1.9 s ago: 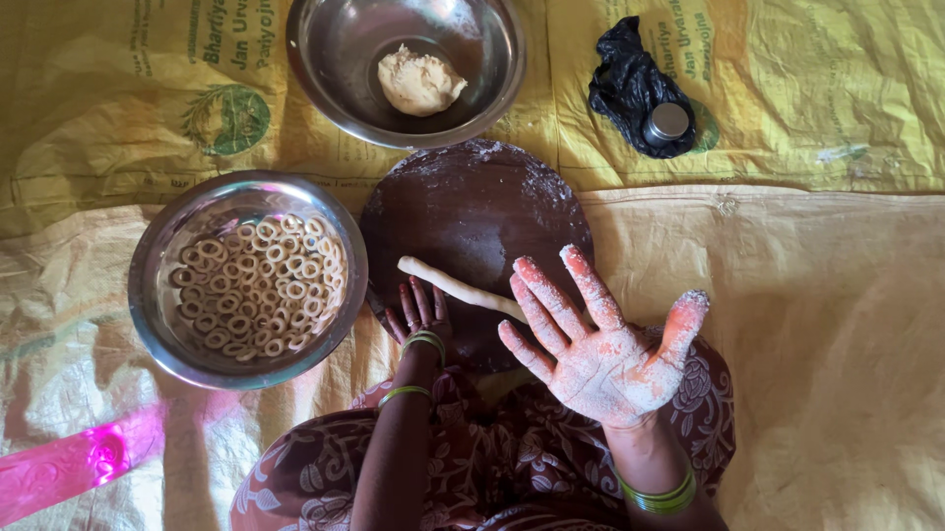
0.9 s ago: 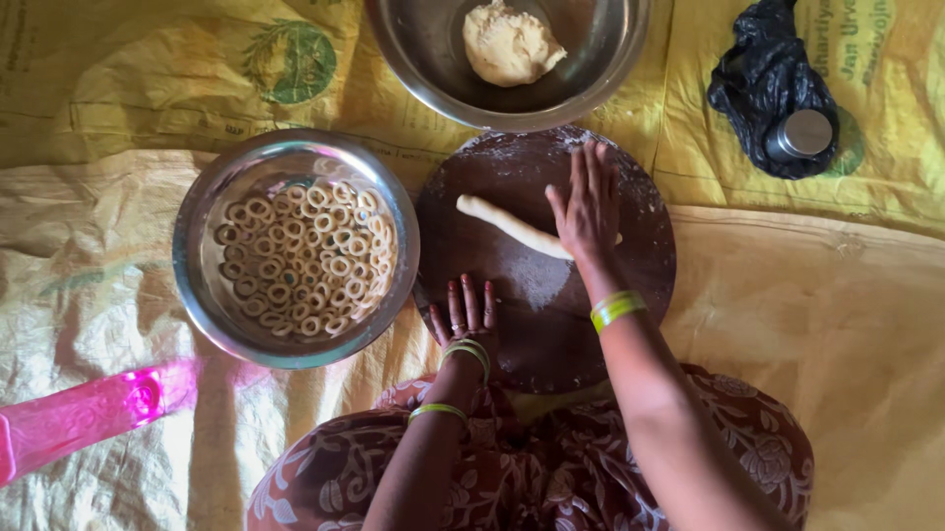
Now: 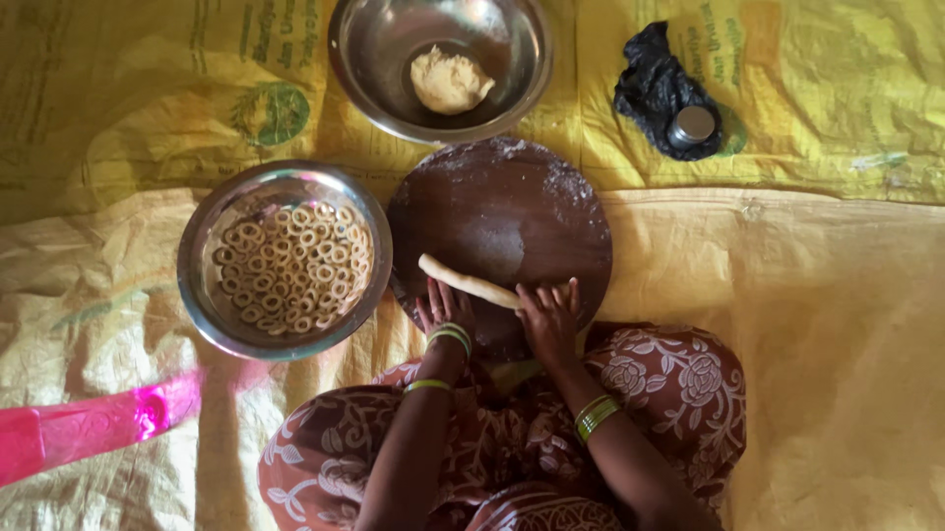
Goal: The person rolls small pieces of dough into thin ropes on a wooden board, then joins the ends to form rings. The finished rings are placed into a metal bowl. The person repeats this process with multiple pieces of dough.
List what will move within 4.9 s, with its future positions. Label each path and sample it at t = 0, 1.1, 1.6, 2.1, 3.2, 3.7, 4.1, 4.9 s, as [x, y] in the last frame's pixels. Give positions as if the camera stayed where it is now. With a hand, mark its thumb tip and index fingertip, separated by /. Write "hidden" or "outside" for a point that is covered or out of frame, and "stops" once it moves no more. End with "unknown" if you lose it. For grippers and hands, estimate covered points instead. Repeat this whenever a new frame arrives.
small piece of pale dough: [484, 289] [425, 207] [449, 196] [449, 196] [453, 193] [474, 229] [486, 231] [499, 237]
left hand: [463, 312]/[456, 279] [455, 216]/[447, 216] [462, 273]/[512, 275] [452, 271]/[492, 275] [422, 265]/[421, 260] [406, 256]/[414, 249] [439, 240]/[413, 222] [535, 270]/[510, 219]
right hand: [516, 312]/[520, 288] [584, 288]/[544, 288] [535, 284]/[543, 257] [470, 354]/[497, 290] [471, 211]/[474, 189] [493, 241]/[500, 214] [509, 223]/[522, 199] [678, 147]/[711, 113]

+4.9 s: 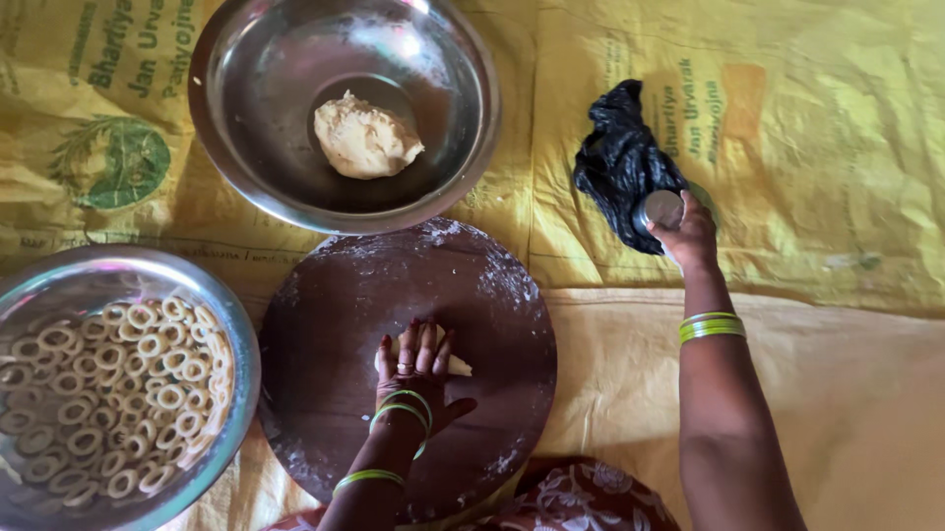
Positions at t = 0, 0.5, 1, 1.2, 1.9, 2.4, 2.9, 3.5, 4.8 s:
small piece of pale dough: [431, 360] [425, 355] [423, 346] [422, 340] [431, 346] stops
black plastic bag: [623, 165] [619, 161] [589, 255] [611, 293] [616, 294] [630, 299] stops
small round steel tin: [659, 215] [641, 219] [612, 312] [611, 346] [610, 355] [617, 361] stops
round steel tin lid: [663, 208] [644, 215] [613, 309] [613, 344] [612, 354] [619, 359] [620, 359] [679, 350] [652, 313]
left hand: [475, 403]/[447, 328] [472, 408]/[448, 327] [471, 389]/[445, 320] [473, 377]/[450, 315] [597, 397]/[589, 357] [610, 390]/[606, 336] [601, 377]/[602, 335] [602, 383]/[593, 320] [352, 524]/[299, 462]
right hand: [645, 226]/[683, 191] [612, 235]/[638, 195] [590, 331]/[614, 289] [589, 363]/[619, 321] [599, 371]/[622, 333] [600, 375]/[628, 341] [602, 375]/[629, 341] [692, 354]/[677, 344] [704, 344]/[672, 365]

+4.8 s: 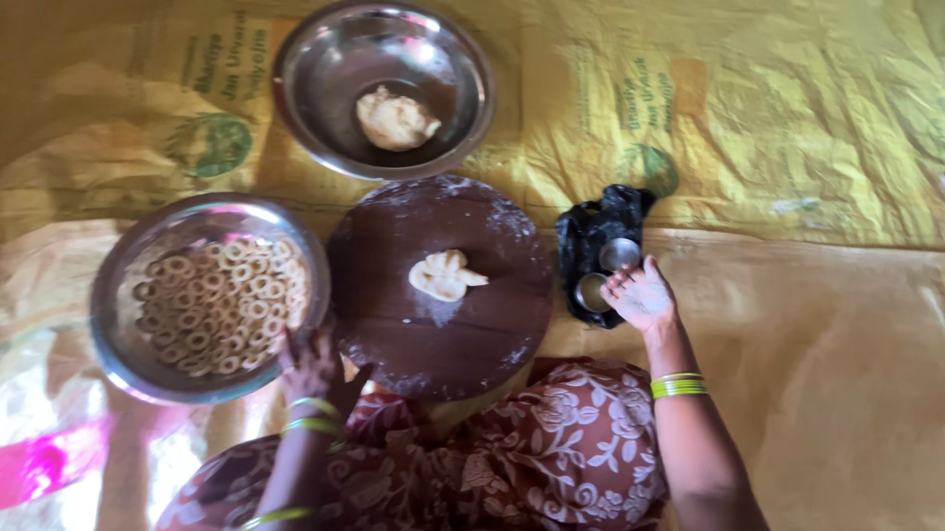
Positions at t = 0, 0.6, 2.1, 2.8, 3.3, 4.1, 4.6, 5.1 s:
small piece of pale dough: [443, 276] [443, 276] [435, 263] [442, 275] [422, 279] [422, 301] [478, 270] [465, 279]
left hand: [373, 362]/[335, 314] [391, 369]/[361, 324] [390, 375]/[374, 332] [396, 364]/[388, 332] [396, 367]/[384, 332] [394, 370]/[383, 337] [394, 372]/[385, 337] [406, 379]/[390, 335]
right hand: [650, 252]/[625, 267] [465, 237]/[457, 247] [429, 254]/[426, 236] [456, 261]/[475, 248] [411, 289]/[428, 257] [409, 335]/[431, 271] [451, 279]/[482, 258] [440, 296]/[467, 277]

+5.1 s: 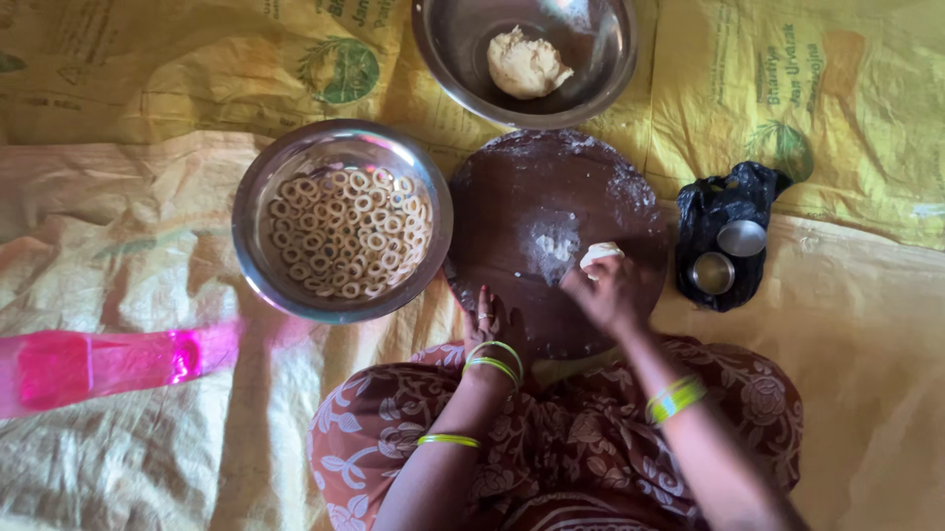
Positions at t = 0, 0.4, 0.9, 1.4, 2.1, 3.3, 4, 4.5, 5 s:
small piece of pale dough: [600, 258] [614, 259] [614, 259] [584, 225] [598, 214] [585, 184] [586, 170] [583, 134] [604, 226]
left hand: [527, 351]/[511, 305] [520, 337]/[511, 311] [522, 342]/[509, 311] [535, 337]/[516, 298] [529, 344]/[511, 305] [524, 330]/[518, 295] [540, 337]/[520, 298] [531, 329]/[522, 295] [539, 334]/[524, 297]
right hand: [571, 272]/[597, 256] [536, 226]/[570, 201] [550, 302]/[559, 289] [562, 225]/[605, 212] [567, 243]/[614, 203] [553, 196]/[592, 174] [553, 176]/[603, 164] [564, 144]/[596, 125] [627, 236]/[630, 227]

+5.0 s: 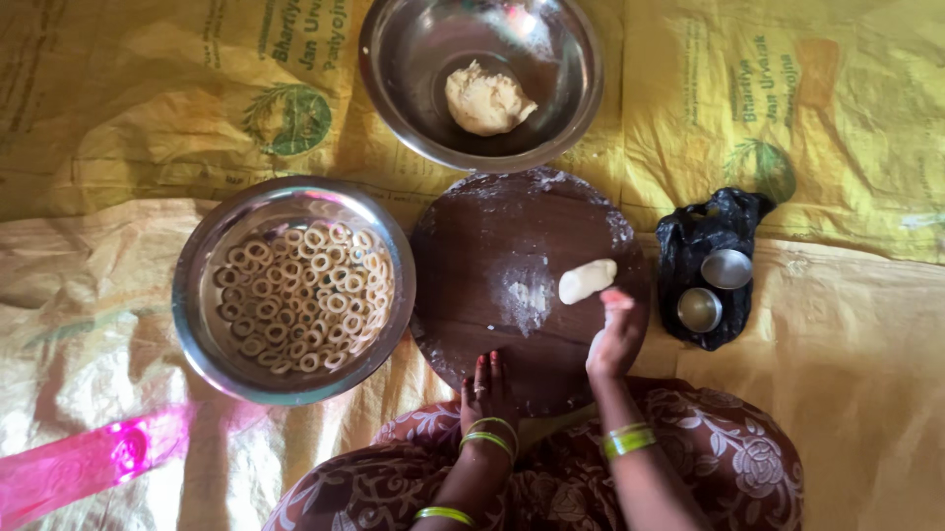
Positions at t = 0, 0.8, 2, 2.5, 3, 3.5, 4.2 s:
small piece of pale dough: [588, 280] hidden hidden [561, 369] stops
right hand: [612, 293]/[615, 280] [535, 213]/[562, 217] [559, 308]/[550, 287] [570, 321]/[555, 296] [569, 316]/[547, 289] [562, 324]/[541, 294] [566, 303]/[558, 275]

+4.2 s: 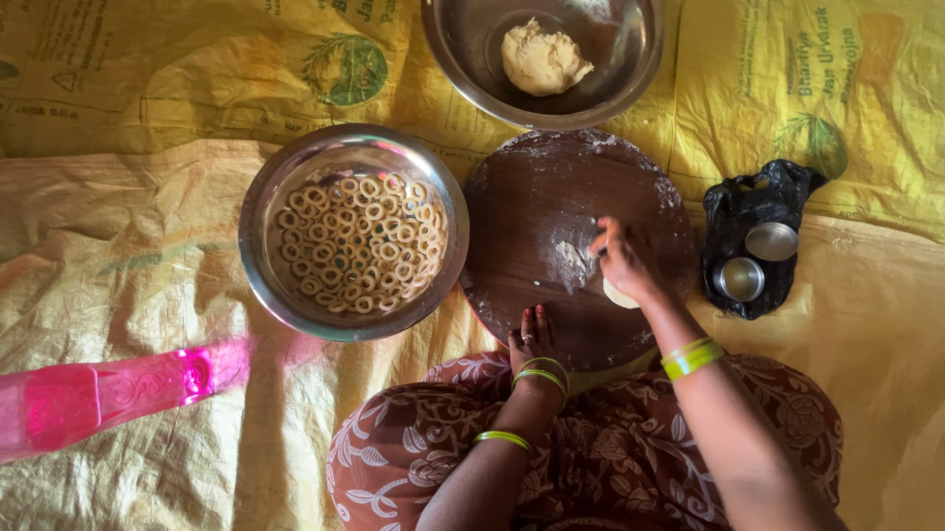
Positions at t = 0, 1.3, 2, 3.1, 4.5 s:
right hand: [608, 255]/[601, 228] [583, 236]/[573, 211] [575, 235]/[572, 216] [662, 276]/[657, 246] [616, 268]/[636, 257]

